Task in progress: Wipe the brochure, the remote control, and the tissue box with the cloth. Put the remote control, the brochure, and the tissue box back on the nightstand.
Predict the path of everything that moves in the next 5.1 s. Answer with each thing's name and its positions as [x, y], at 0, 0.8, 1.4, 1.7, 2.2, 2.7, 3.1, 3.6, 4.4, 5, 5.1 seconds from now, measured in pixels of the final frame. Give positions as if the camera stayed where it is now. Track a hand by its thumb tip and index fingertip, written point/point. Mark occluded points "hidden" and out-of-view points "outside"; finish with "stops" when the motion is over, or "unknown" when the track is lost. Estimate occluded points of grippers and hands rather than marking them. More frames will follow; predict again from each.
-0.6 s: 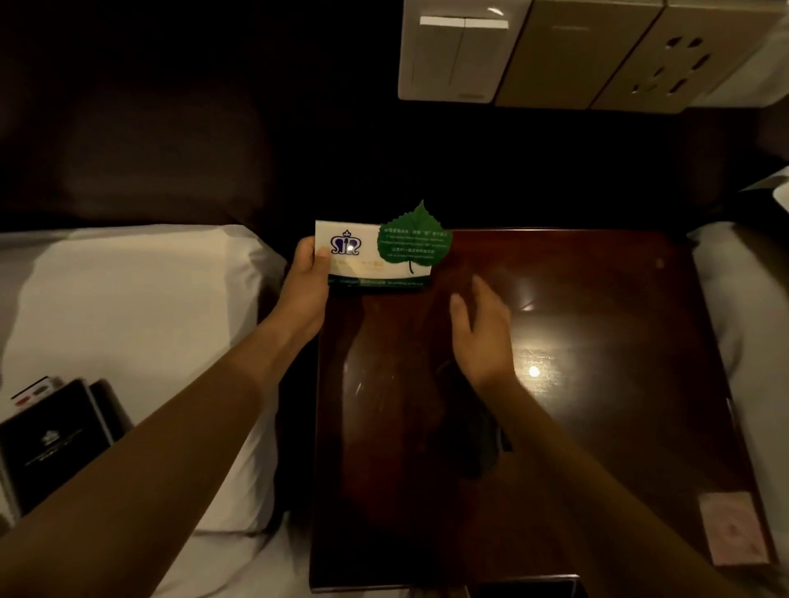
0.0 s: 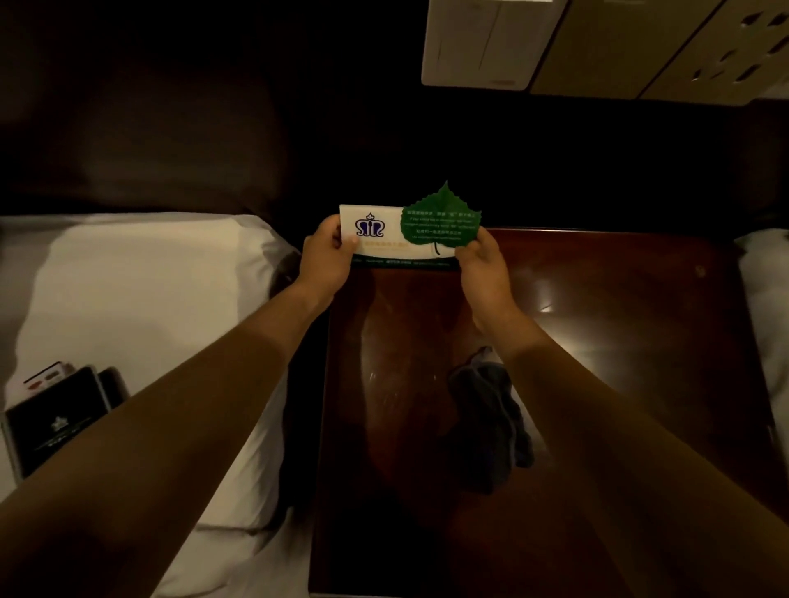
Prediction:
black leather tissue box with remote tucked in: [62, 428] [56, 482] [79, 478] [171, 426] [382, 374] [386, 361] [380, 366] stops
brochure stand printed with 39: hidden outside outside outside outside outside outside outside [105, 452] [519, 269] [540, 254]
left hand: [351, 235]/[353, 220] [92, 441]/[45, 421] [80, 479]/[66, 477] [165, 439]/[139, 422] [366, 382]/[325, 356] [367, 366]/[331, 344] [246, 374]/[229, 352] outside [55, 495]/[79, 476] [500, 288]/[505, 256] [527, 272]/[529, 235]
right hand: [461, 254]/[461, 228] [207, 385]/[209, 380] [108, 457]/[143, 452] [207, 423]/[224, 425] [409, 383]/[418, 383] [400, 370]/[431, 349] [319, 354]/[347, 309] outside/[24, 521] [141, 456]/[147, 414] [562, 297]/[572, 253] [581, 280]/[599, 237]

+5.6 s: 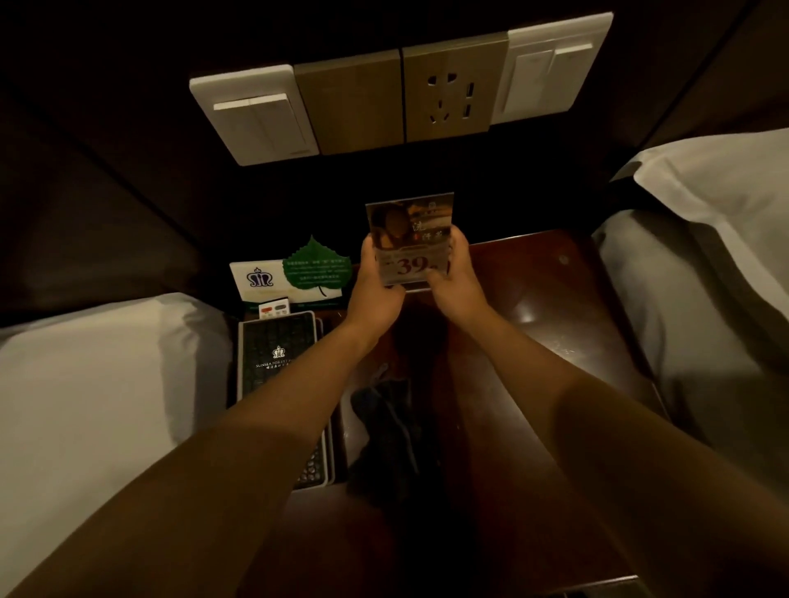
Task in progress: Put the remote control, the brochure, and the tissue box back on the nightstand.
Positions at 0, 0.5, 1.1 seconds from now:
left hand: [398, 287]/[378, 231] [325, 278]/[317, 229] [352, 264]/[335, 217]
right hand: [430, 270]/[441, 224] [439, 277]/[460, 236] [430, 301]/[442, 273]

